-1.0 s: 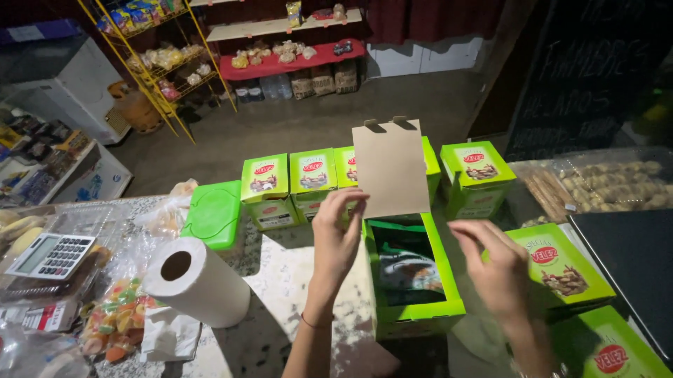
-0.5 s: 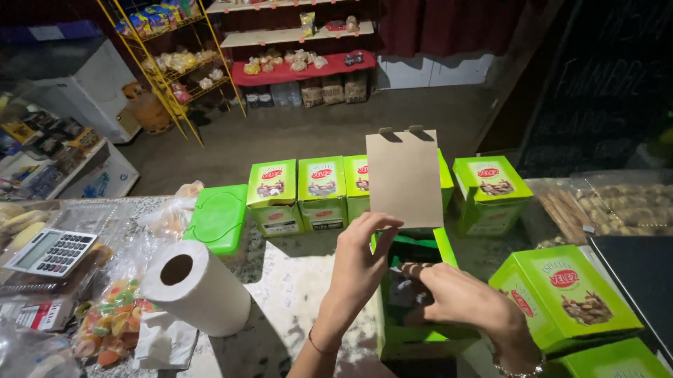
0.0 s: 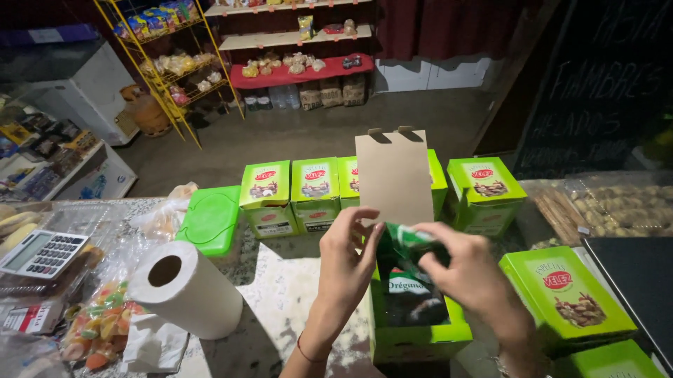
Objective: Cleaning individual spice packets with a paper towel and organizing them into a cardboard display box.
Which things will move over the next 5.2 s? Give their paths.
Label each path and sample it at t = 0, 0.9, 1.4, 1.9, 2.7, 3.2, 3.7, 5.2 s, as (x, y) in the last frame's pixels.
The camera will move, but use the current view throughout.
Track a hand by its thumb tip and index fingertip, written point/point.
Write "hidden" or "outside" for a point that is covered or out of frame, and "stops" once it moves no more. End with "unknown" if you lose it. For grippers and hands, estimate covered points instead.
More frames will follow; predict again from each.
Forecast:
green oregano packet: (412, 246) (389, 228) (311, 244) (311, 287) (296, 300) stops
green oregano packet: (412, 292) (412, 292) (412, 292) (412, 292) (408, 294) (404, 237) (412, 220) (362, 222)
left hand: (382, 223)/(379, 218) (376, 224)/(359, 190) (293, 243)/(311, 211) (294, 280)/(307, 270) (383, 273)/(383, 256) (403, 285)/(388, 251) (400, 256)/(397, 224) (343, 240)/(318, 191)
right hand: (429, 256)/(412, 231) (402, 265)/(402, 202) (416, 243)/(407, 236) (411, 264)/(404, 253) (413, 248)/(398, 244) (434, 224)/(419, 210) (433, 231)/(430, 192) (396, 264)/(398, 200)

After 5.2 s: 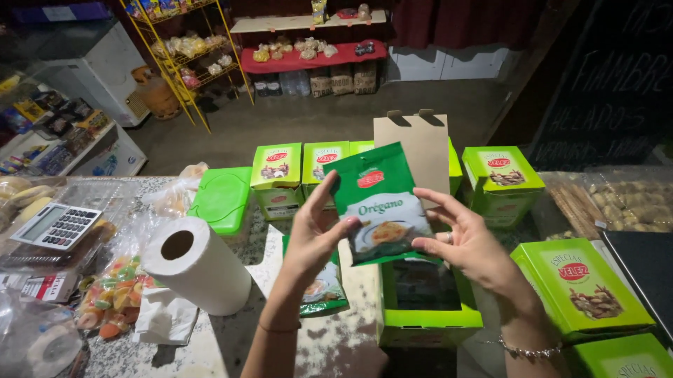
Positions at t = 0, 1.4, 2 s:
green oregano packet: (379, 204) (345, 275) (334, 262)
green oregano packet: (424, 285) (418, 286) (414, 241)
left hand: (357, 221)/(333, 172) (348, 263)/(333, 249) (402, 286)/(389, 272)
right hand: (410, 248)/(415, 184) (414, 273)/(421, 277) (426, 232)/(430, 231)

